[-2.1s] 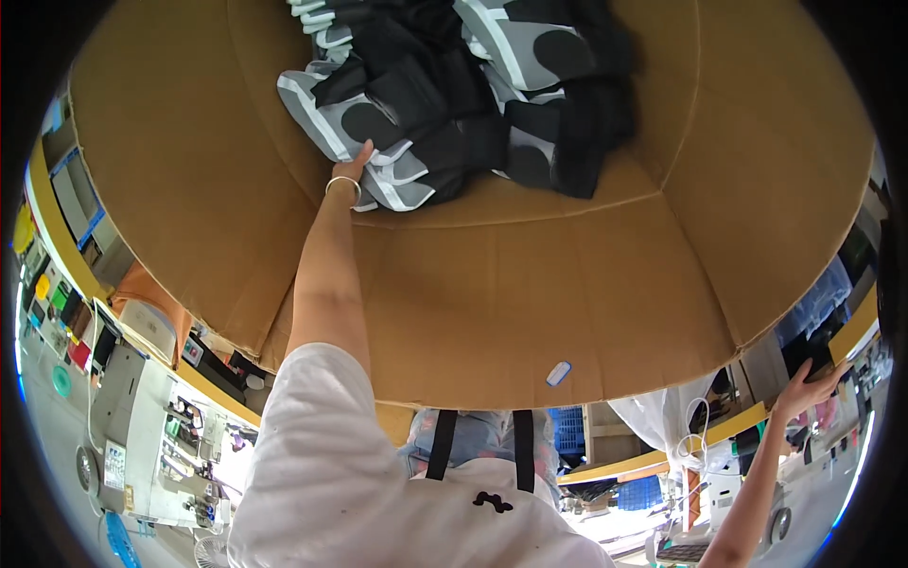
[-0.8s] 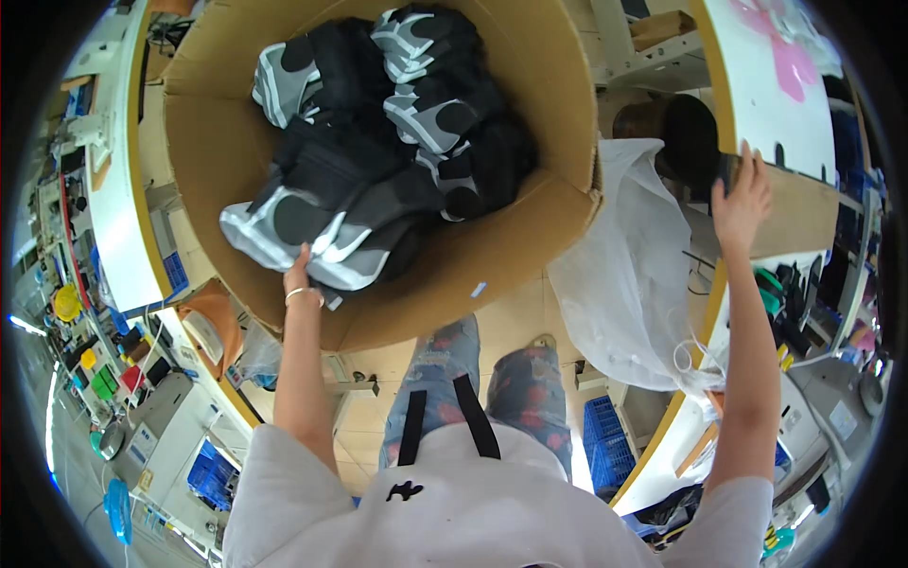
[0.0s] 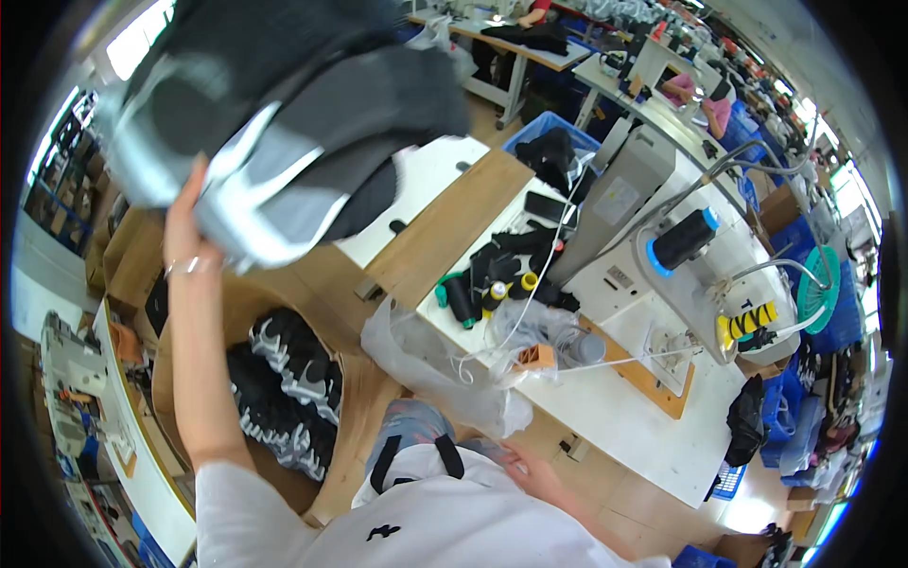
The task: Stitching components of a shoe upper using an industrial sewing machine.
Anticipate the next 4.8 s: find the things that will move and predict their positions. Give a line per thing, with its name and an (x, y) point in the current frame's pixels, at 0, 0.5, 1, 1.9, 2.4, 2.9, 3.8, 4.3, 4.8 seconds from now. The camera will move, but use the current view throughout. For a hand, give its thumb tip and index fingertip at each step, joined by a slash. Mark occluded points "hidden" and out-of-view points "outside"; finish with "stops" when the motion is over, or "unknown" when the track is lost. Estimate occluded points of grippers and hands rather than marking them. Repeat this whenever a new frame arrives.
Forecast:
stack of black and grey shoe linings: (277, 128) (583, 31) (549, 166) hidden hidden hidden hidden hidden (554, 169)
left hand: (198, 163)/(214, 158) (556, 15)/(544, 22) (551, 168)/(547, 178) (465, 441)/(464, 437) (538, 498)/(539, 485) (667, 548)/(669, 544) unknown
right hand: (507, 468)/(506, 443) (478, 460)/(488, 452) (468, 463)/(476, 460) (463, 543)/(466, 538) outside outside (726, 548)/(726, 547) (735, 531)/(734, 528) (763, 467)/(761, 463)

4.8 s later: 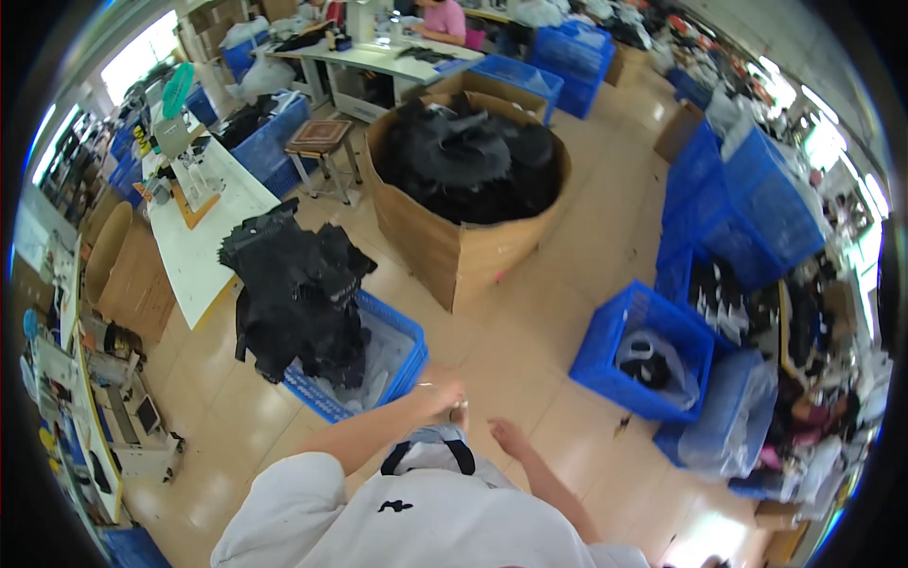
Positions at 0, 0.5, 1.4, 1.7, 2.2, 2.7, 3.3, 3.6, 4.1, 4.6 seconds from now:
bunch of stitched black shoe uppers: (454, 146) (454, 146) (435, 178) (459, 184) (459, 178) (444, 145) stops
left hand: (465, 404)/(454, 391) (454, 319)/(445, 317) (388, 152)/(391, 129) (427, 165)/(438, 148) (408, 187)/(420, 186) (309, 148)/(308, 150) (268, 171)/(269, 175) (253, 162)/(252, 168) (309, 167)/(316, 170) (322, 169)/(328, 174)
right hand: (491, 431)/(490, 421) (585, 392)/(585, 392) (472, 203)/(468, 193) (502, 210)/(504, 204) (434, 207)/(448, 190) (423, 165)/(428, 173) (312, 122)/(309, 122) (254, 136)/(249, 142) (230, 173)/(229, 179) (225, 169)/(224, 173)

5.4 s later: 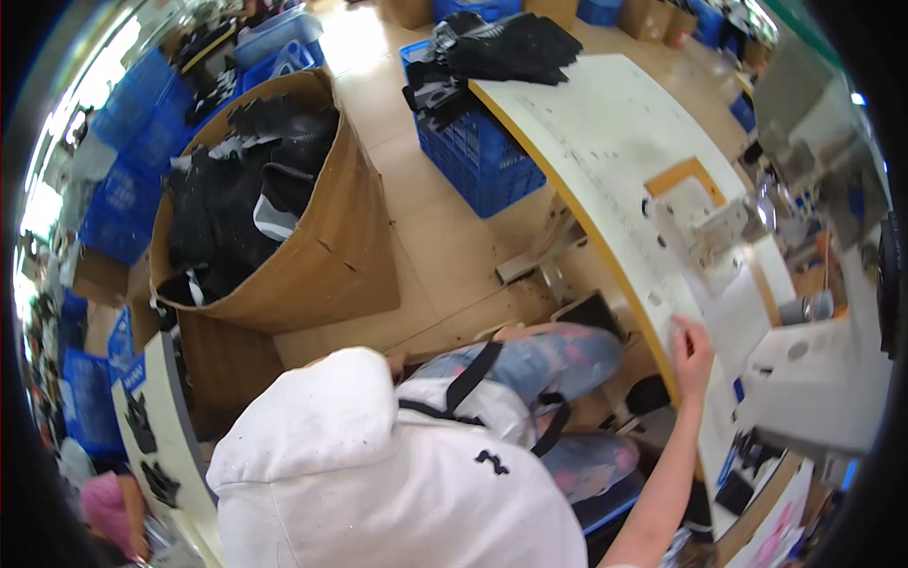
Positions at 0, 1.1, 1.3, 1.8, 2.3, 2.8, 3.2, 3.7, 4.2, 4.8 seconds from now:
large cardboard box of black shoe uppers: (277, 210) (283, 175) (287, 175) (334, 179) (435, 149) stops
black and grey shoe lining: hidden hidden hidden hidden hidden outside outside (696, 430) (672, 440) (644, 310)
black and grey shoe lining: hidden hidden hidden hidden hidden hidden hidden outside (660, 534) outside
left hand: (417, 375)/(411, 373) (408, 216)/(394, 222) (436, 237)/(426, 242) (431, 264)/(419, 255) (556, 274)/(546, 268) (866, 316)/(863, 366) (627, 443)/(617, 443) (700, 410)/(694, 439) (650, 442)/(666, 436) (603, 287)/(624, 290)
right hand: (681, 336)/(680, 320) (680, 345)/(680, 326) (684, 344)/(685, 328) (680, 343)/(680, 328) (666, 331)/(670, 319) outside outside (608, 459)/(618, 449) (640, 509)/(676, 531) outside

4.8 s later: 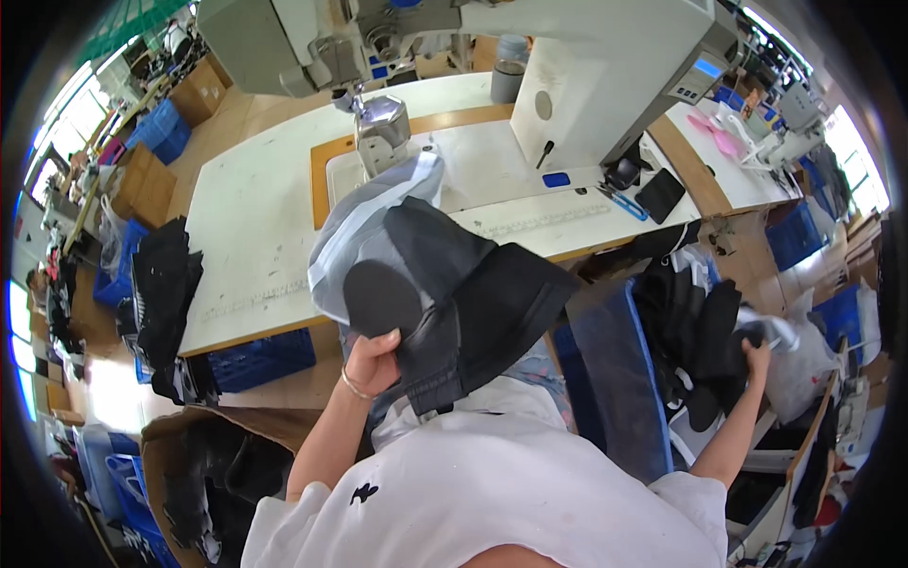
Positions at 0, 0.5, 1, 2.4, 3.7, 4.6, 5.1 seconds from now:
black and grey shoe lining: (433, 291) (462, 278) (511, 213) (468, 208) (422, 186) (410, 187) (415, 190)
black molded shoe upper panel: (166, 291) (166, 291) (166, 291) (172, 286) (303, 230) (297, 237) (298, 220)
left hand: (396, 335)/(407, 304) (431, 309)/(450, 276) (490, 254)/(467, 220) (182, 285)/(171, 232) (342, 135)/(336, 112) (371, 148)/(349, 121) (369, 130)/(363, 107)
right hand: (746, 341)/(762, 337) (528, 262)/(526, 233) (513, 156)/(497, 141) (463, 129)/(483, 134) (421, 129)/(419, 106) (393, 135)/(388, 118) (402, 141)/(397, 122)

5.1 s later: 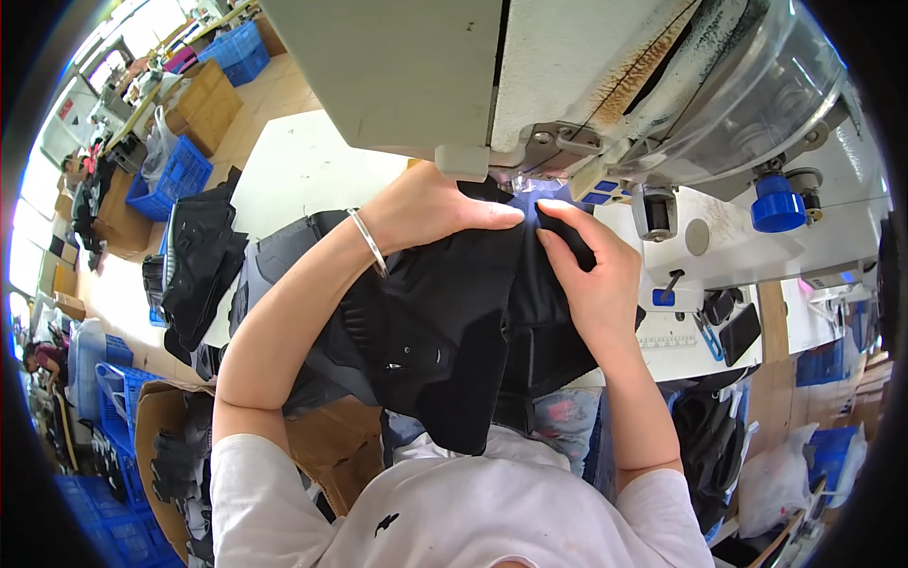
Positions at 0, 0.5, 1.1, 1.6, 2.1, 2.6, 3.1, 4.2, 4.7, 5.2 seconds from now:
black and grey shoe lining: (546, 312) (549, 310) (551, 309) (554, 309) (558, 303) (561, 305) (568, 306) (571, 294) stops
left hand: (520, 220)/(513, 168) (515, 208)/(508, 183) (513, 203)/(504, 185) (510, 206)/(500, 189) (508, 208)/(501, 182) (508, 206)/(504, 184) (500, 203)/(486, 199) (502, 211)/(497, 181) (499, 204)/(480, 190) (494, 205)/(488, 188)
right hand: (549, 238)/(551, 210) (547, 231)/(549, 202) (544, 228)/(548, 202) (544, 226)/(548, 199) (549, 222)/(552, 197) (547, 231)/(554, 198) (544, 239)/(561, 206) (549, 225)/(557, 190) (546, 224)/(563, 202) (549, 216)/(562, 195)

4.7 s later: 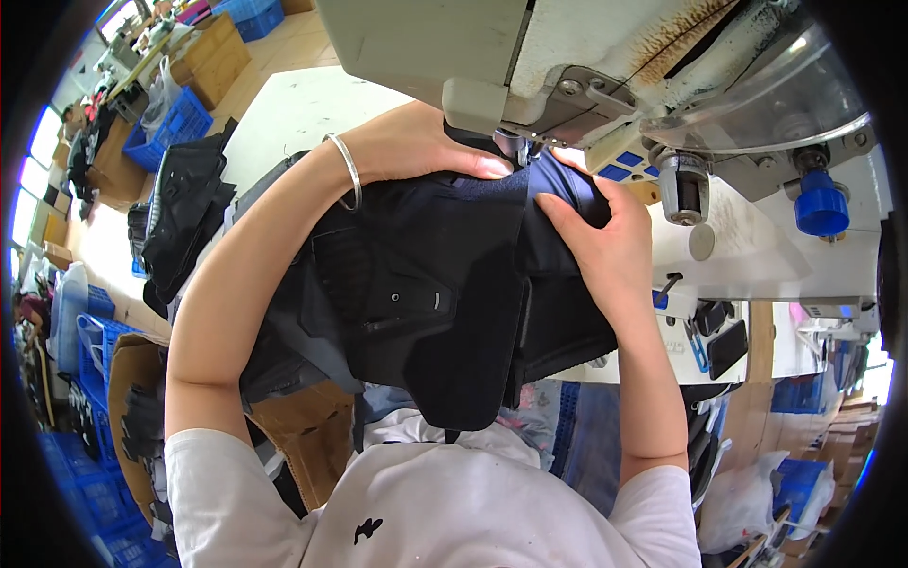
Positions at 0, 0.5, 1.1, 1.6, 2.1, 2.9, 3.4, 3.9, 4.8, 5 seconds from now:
black and grey shoe lining: (565, 284) (568, 283) (572, 276) (577, 267) (582, 264) (601, 272) (612, 285) (596, 266) (591, 272) (598, 267)
black molded shoe upper panel: (380, 284) (383, 280) (393, 264) (391, 256) (395, 251) (377, 247) (380, 244) (375, 243) (366, 232) (364, 231)
left hand: (503, 174)/(483, 159) (497, 175)/(491, 158) (501, 150)/(497, 129) (495, 136)/(497, 110) (482, 116)/(480, 96) (462, 336)/(475, 312) (482, 335)/(494, 316) (447, 336)/(460, 298) (455, 294)/(484, 259) (460, 295)/(490, 260)
right hand: (550, 203)/(569, 182) (554, 195)/(570, 176) (553, 176)/(576, 164) (569, 179)/(567, 155) (573, 168)/(575, 154) (585, 326)/(602, 288) (566, 347)/(555, 313) (522, 304)/(523, 283) (517, 319)/(513, 287) (531, 319)/(508, 297)

